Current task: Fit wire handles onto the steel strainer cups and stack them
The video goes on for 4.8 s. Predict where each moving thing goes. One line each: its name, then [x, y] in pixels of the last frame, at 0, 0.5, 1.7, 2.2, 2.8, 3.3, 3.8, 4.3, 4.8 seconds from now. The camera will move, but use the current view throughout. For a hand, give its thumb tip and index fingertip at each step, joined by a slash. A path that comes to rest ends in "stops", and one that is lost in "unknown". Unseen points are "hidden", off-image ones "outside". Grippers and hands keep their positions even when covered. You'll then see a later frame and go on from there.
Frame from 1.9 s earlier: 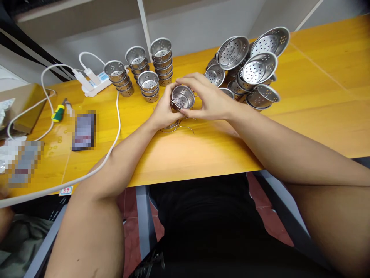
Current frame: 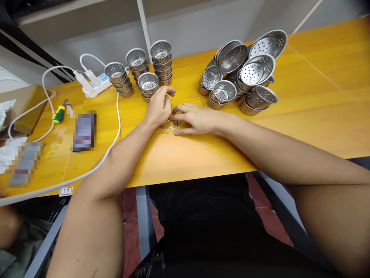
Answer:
perforated steel strainer cup: [148, 83] [149, 82] [150, 84] [154, 87] [151, 86] [149, 85] [150, 85] [163, 88] [169, 90]
curved wire handle: hidden hidden hidden hidden hidden hidden [175, 113] [188, 94] [188, 90]
left hand: [167, 98]/[175, 94] [159, 85]/[141, 69] [160, 87]/[140, 71] [166, 93]/[148, 76] [164, 88]/[146, 77] [161, 86]/[146, 77] [165, 86]/[145, 75] [181, 96]/[160, 73] [182, 97]/[166, 78]
right hand: [175, 134]/[170, 122] [178, 119]/[177, 122] [179, 111]/[175, 112] [178, 114]/[175, 114] [178, 114]/[175, 115] [177, 114]/[174, 115] [177, 115]/[174, 115] [183, 92]/[182, 92] [188, 86]/[185, 85]

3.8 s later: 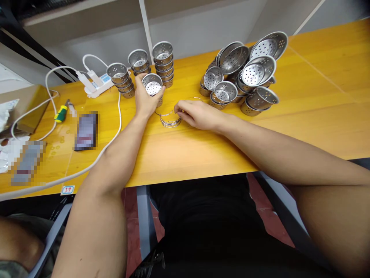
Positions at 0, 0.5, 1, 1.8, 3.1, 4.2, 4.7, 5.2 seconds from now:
perforated steel strainer cup: [152, 85] [165, 88] [170, 90] [172, 94] [178, 98] [176, 98] [174, 91] [174, 91]
curved wire handle: [176, 113] [189, 94] [190, 90] [190, 88] [185, 95] [181, 98] [183, 92] [183, 92]
left hand: [167, 86]/[147, 75] [183, 96]/[162, 73] [184, 98]/[168, 78] [184, 105]/[170, 82] [185, 113]/[181, 91] [187, 111]/[179, 90] [184, 103]/[174, 80] [184, 103]/[176, 79]
right hand: [179, 115]/[176, 115] [185, 92]/[184, 92] [190, 86]/[187, 85] [190, 88]/[189, 88] [185, 99]/[185, 97] [182, 105]/[186, 98] [178, 108]/[178, 88] [180, 107]/[177, 92]

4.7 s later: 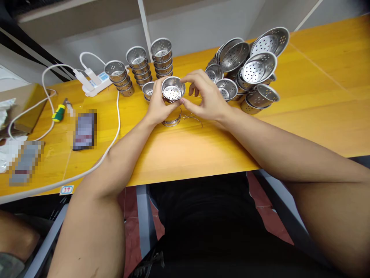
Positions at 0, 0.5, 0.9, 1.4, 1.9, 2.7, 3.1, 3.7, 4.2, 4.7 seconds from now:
perforated steel strainer cup: [173, 90] [173, 89] [176, 90] [201, 81] [229, 83] [224, 81] [227, 79] stops
perforated steel strainer cup: [149, 90] [149, 90] [149, 90] [149, 90] [149, 90] [149, 90] [149, 90] [153, 86] [156, 88] [170, 85]
left hand: [183, 102]/[173, 78] [183, 102]/[174, 77] [182, 102]/[174, 78] [188, 112]/[181, 80] [186, 110]/[185, 89] [187, 110]/[186, 91] [173, 88]/[161, 68] [162, 89]/[146, 75] [165, 94]/[149, 77] [178, 99]/[165, 74]
right hand: [177, 107]/[177, 86] [179, 105]/[175, 91] [179, 107]/[173, 94] [191, 98]/[189, 68] [222, 98]/[220, 79] [217, 96]/[229, 80] [214, 68]/[215, 66] [179, 121]/[174, 116] [180, 121]/[176, 119] [179, 120]/[176, 120]

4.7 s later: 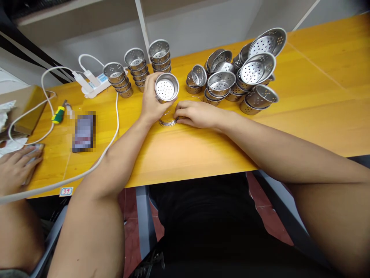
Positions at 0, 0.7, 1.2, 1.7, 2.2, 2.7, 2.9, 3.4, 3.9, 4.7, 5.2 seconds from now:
perforated steel strainer cup: [166, 88] [164, 86] [161, 87] [170, 94] [179, 105] [168, 91] [168, 88] [174, 94] [178, 97] stops
curved wire handle: hidden [177, 112] [174, 109] [188, 86] [183, 88] [193, 77] [189, 76] [186, 86] [186, 88] [182, 95] [181, 95]
left hand: [176, 100]/[163, 76] [174, 100]/[160, 75] [174, 98]/[157, 73] [180, 108]/[173, 86] [187, 121]/[183, 96] [182, 103]/[164, 75] [177, 101]/[164, 77] [182, 108]/[173, 82] [188, 115]/[178, 85] [185, 113]/[179, 89] [186, 110]/[178, 86]
right hand: [177, 121]/[174, 121] [179, 114]/[179, 114] [178, 109]/[177, 110] [188, 85]/[186, 88] [183, 90]/[177, 92] [190, 81]/[188, 77] [190, 80]/[187, 81] [182, 88]/[181, 89] [180, 90]/[181, 89] [181, 104]/[182, 98] [177, 104]/[184, 99]

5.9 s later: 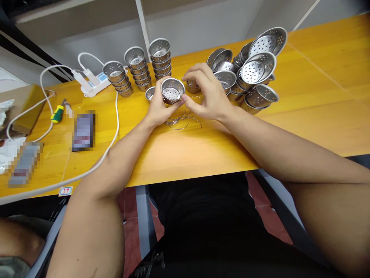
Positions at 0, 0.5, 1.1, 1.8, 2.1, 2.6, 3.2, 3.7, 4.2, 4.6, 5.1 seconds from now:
perforated steel strainer cup: [172, 90] [172, 90] [181, 93] [203, 67] [200, 71] [203, 68] stops
perforated steel strainer cup: [150, 94] [150, 94] [150, 94] [150, 94] [150, 94] [156, 93] [161, 90] [162, 89] [163, 87] [165, 89] [166, 89]
curved wire handle: hidden hidden hidden hidden hidden hidden [182, 116] [184, 109] [187, 103] [184, 100] [188, 88]
left hand: [182, 101]/[171, 75] [183, 102]/[170, 75] [186, 112]/[176, 76] [171, 97]/[158, 75] [169, 94]/[155, 77] [165, 101]/[152, 81] [168, 98]/[152, 77] [173, 97]/[156, 76] [178, 94]/[157, 72] [179, 97]/[159, 75] [182, 102]/[166, 79]
right hand: [177, 105]/[175, 83] [176, 108]/[172, 92] [175, 113]/[170, 75] [202, 84]/[203, 62] [199, 86]/[201, 61] [189, 123]/[181, 109] [183, 116]/[183, 118] [185, 107]/[180, 107] [182, 95]/[179, 96] [180, 96]/[175, 93] [186, 85]/[181, 86]

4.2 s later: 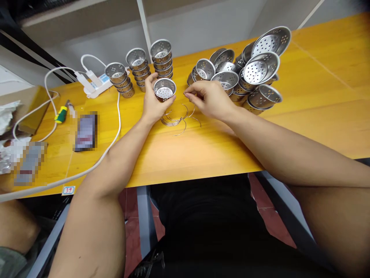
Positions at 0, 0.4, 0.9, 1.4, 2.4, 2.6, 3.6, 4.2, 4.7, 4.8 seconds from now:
perforated steel strainer cup: [164, 90] [166, 91] [167, 92] [169, 91] [174, 96] [177, 95] [180, 100] [177, 100] stops
curved wire handle: [188, 103] [186, 101] [189, 89] [190, 89] [188, 92] [189, 91] [188, 92] [183, 97] stops
left hand: [179, 95]/[159, 73] [180, 98]/[161, 76] [183, 103]/[167, 80] [181, 100]/[168, 78] [184, 108]/[172, 83] [187, 113]/[175, 81] [189, 118]/[179, 88] [185, 113]/[181, 93] stops
right hand: [183, 96]/[180, 97] [182, 97]/[176, 94] [187, 86]/[183, 87] [188, 85]/[183, 82] [181, 93]/[187, 91] [180, 92]/[187, 91] [179, 92]/[186, 93] [182, 103]/[184, 96] [177, 107]/[187, 98] [178, 108]/[187, 98]

